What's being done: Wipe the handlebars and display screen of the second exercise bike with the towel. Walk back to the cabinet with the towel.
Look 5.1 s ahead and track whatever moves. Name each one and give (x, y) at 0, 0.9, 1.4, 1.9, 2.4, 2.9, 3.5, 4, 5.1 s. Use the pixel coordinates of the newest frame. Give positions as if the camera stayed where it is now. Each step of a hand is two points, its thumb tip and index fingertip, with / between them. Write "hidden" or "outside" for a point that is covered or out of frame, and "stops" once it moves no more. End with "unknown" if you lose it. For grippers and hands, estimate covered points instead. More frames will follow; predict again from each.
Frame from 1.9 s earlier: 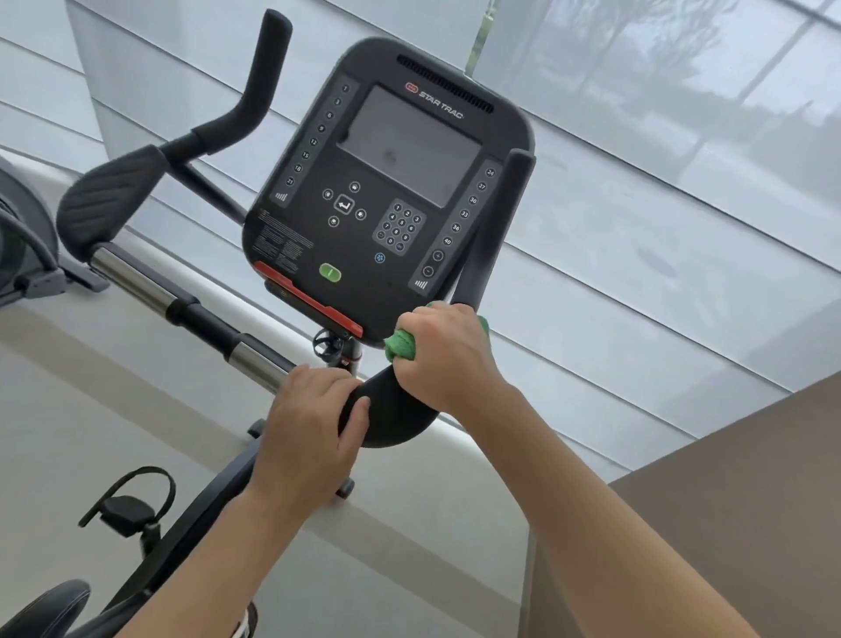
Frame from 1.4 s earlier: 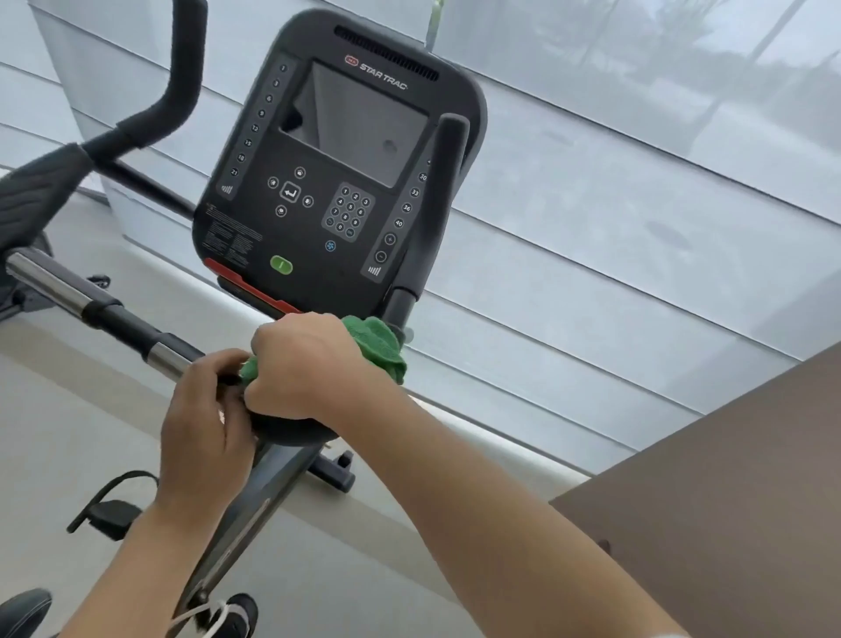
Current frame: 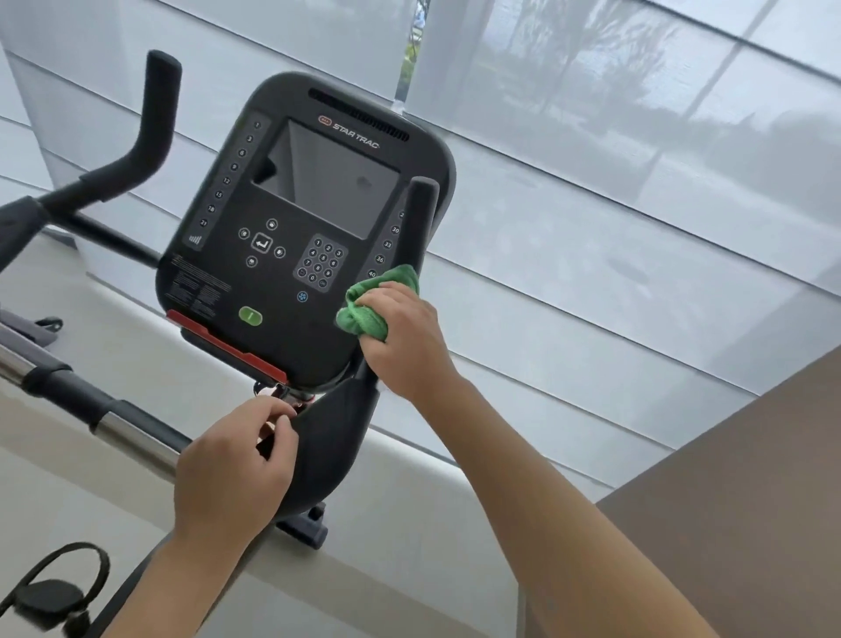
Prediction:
green towel: (368, 305) (378, 416) (379, 491) outside hidden hidden hidden hidden hidden
left hand: (281, 423)/(292, 421) (356, 470)/(332, 413) (348, 535)/(340, 461) outside unknown
right hand: (370, 338)/(359, 313) (392, 436)/(384, 401) (385, 510)/(376, 474) outside unknown

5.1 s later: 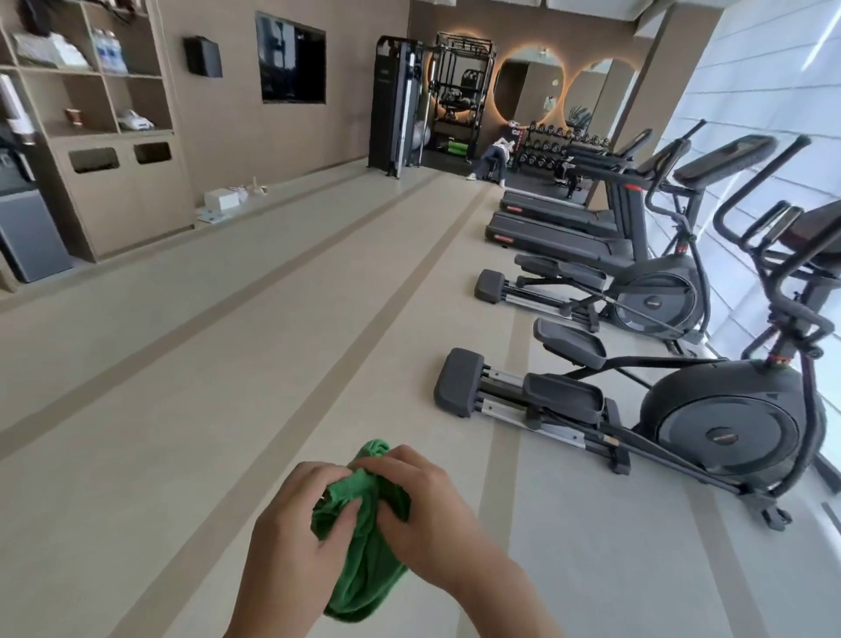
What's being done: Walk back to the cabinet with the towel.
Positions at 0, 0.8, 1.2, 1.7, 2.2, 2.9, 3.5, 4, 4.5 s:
green towel: (364, 533) (375, 341) (400, 285) (363, 249) (276, 214) (247, 182) (258, 173) (230, 154) (181, 146)
left hand: (354, 511)/(357, 483) (321, 351)/(329, 326) (328, 287)/(334, 270) (291, 238)/(294, 226) (206, 208)/(208, 198) (192, 178)/(193, 168) (210, 163)/(211, 156) (175, 143)/(175, 138) (128, 139)/(128, 134)
right hand: (387, 502)/(352, 464) (387, 334)/(383, 321) (408, 279)/(406, 267) (371, 244)/(369, 234) (285, 207)/(282, 198) (252, 177)/(248, 167) (261, 169)/(259, 161) (233, 150)/(230, 143) (186, 140)/(183, 134)

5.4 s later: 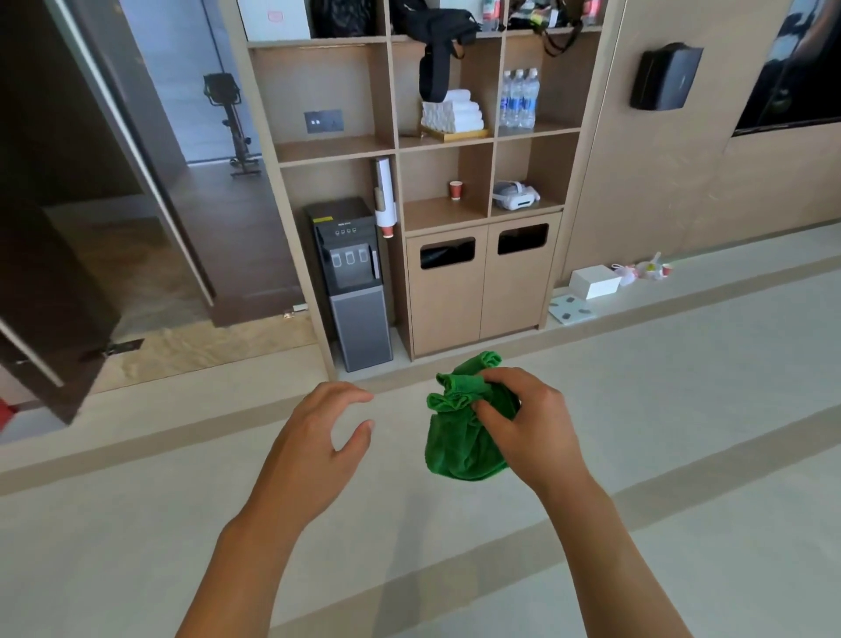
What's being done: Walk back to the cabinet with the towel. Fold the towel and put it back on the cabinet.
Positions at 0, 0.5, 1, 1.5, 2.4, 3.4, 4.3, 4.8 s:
green towel: (461, 424) (460, 355) (366, 282) (326, 264) (379, 200) (343, 168) (336, 137) (337, 147)
left hand: (369, 421)/(372, 398) (395, 344)/(400, 329) (339, 286)/(339, 261) (308, 271)/(306, 254) (365, 216)/(367, 210) (325, 169)/(326, 165) (318, 136)/(319, 134) (332, 133)/(330, 125)
right hand: (481, 404)/(480, 377) (474, 338)/(476, 319) (378, 270)/(379, 254) (337, 252)/(334, 240) (386, 194)/(383, 183) (357, 159)/(358, 152) (343, 128)/(343, 122) (337, 137)/(336, 132)

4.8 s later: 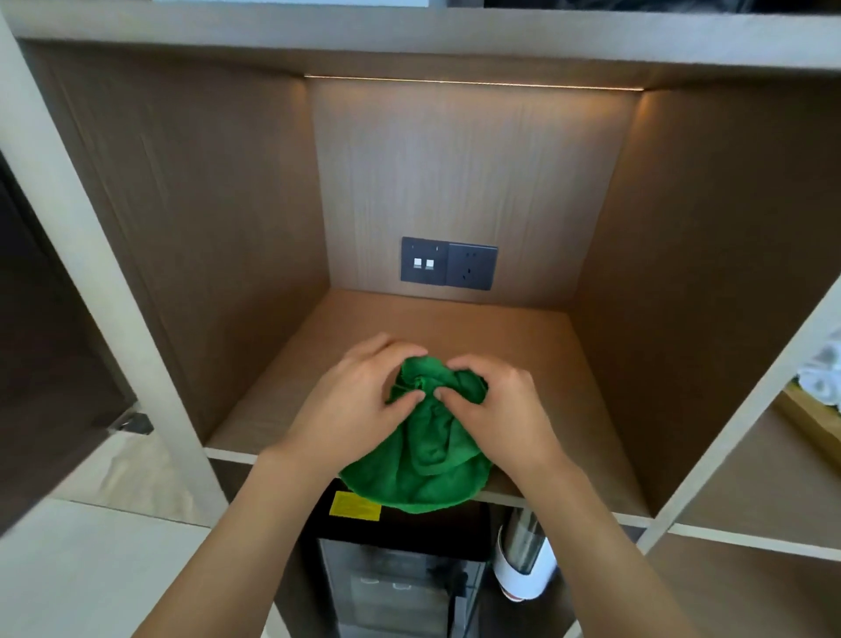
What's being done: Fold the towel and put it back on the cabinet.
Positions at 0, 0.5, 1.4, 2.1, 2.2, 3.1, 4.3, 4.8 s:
green towel: (423, 441) (441, 418) (439, 425) (442, 405) (442, 409) (433, 386) (420, 360) (430, 361)
left hand: (420, 387)/(427, 352) (377, 337)/(380, 328) (398, 391)/(408, 378) (400, 294)/(412, 285) (417, 345)/(426, 330) (388, 494)/(404, 453) (352, 366)/(365, 359) (414, 395)/(424, 363)
right hand: (441, 388)/(445, 366) (532, 384)/(533, 365) (504, 360)/(491, 351) (492, 326)/(477, 309) (477, 362)/(469, 346) (432, 495)/(412, 443) (510, 361)/(510, 341) (496, 391)/(513, 361)

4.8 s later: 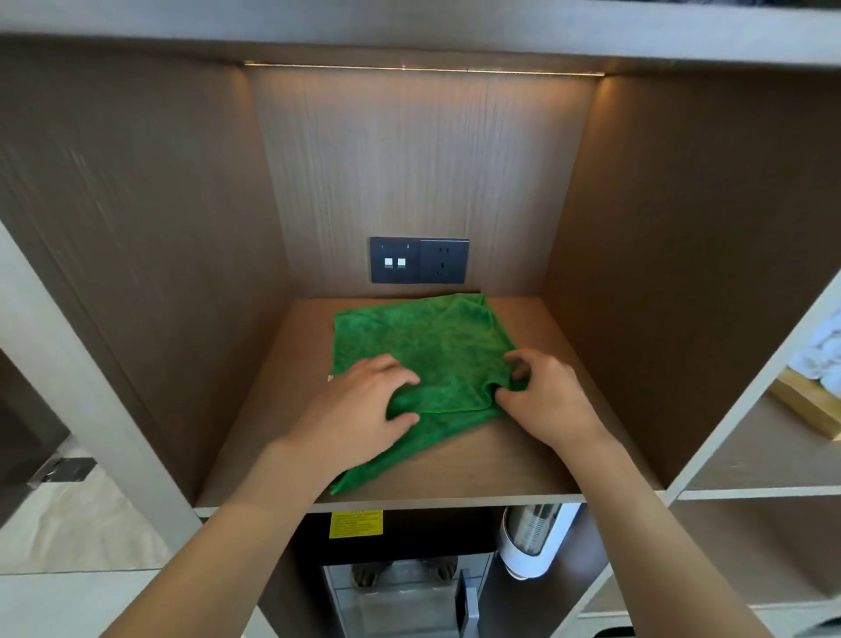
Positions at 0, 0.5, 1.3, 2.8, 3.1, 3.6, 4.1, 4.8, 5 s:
green towel: (427, 368) (437, 375) (442, 397) (435, 400) (438, 413) (437, 419) (431, 432) (444, 438) (446, 437)
left hand: (419, 407)/(423, 372) (412, 378)/(415, 380) (422, 383)/(423, 377) (335, 381)/(351, 375) (348, 487)/(359, 487) (363, 412)/(394, 404) (398, 419)/(388, 384) (355, 346)/(344, 351) (344, 340)/(342, 346)
right hand: (496, 388)/(506, 355) (561, 426)/(520, 400) (521, 433)/(524, 425) (567, 378)/(550, 374) (559, 504)/(546, 496) (535, 421)/(505, 408) (474, 429)/(474, 389) (492, 342)/(503, 345) (498, 336)/(499, 339)

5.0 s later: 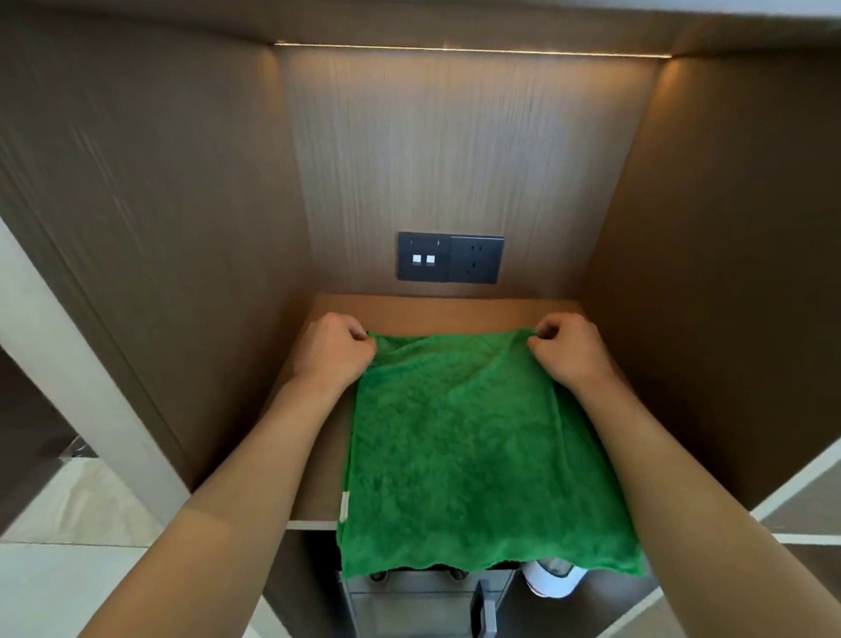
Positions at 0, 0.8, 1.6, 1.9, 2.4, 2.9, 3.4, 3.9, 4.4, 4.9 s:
green towel: (473, 450) (472, 448) (475, 447) (476, 449) (476, 449) (478, 452) (460, 453) (469, 487) stops
left hand: (368, 342)/(366, 347) (364, 326)/(356, 330) (443, 373)/(439, 345) (442, 374)/(439, 345) (442, 374)/(440, 345) (442, 375)/(439, 346) (461, 413)/(434, 363) (457, 526)/(437, 429) (454, 534)/(439, 431) (413, 518)/(433, 449)
right hand: (532, 343)/(534, 346) (532, 335)/(542, 340) (568, 402)/(564, 382) (565, 401)/(566, 409) (588, 426)/(611, 448) (604, 458)/(633, 480) (477, 416)/(486, 369) (494, 546)/(507, 450) (508, 540)/(507, 453) (561, 530)/(546, 478)

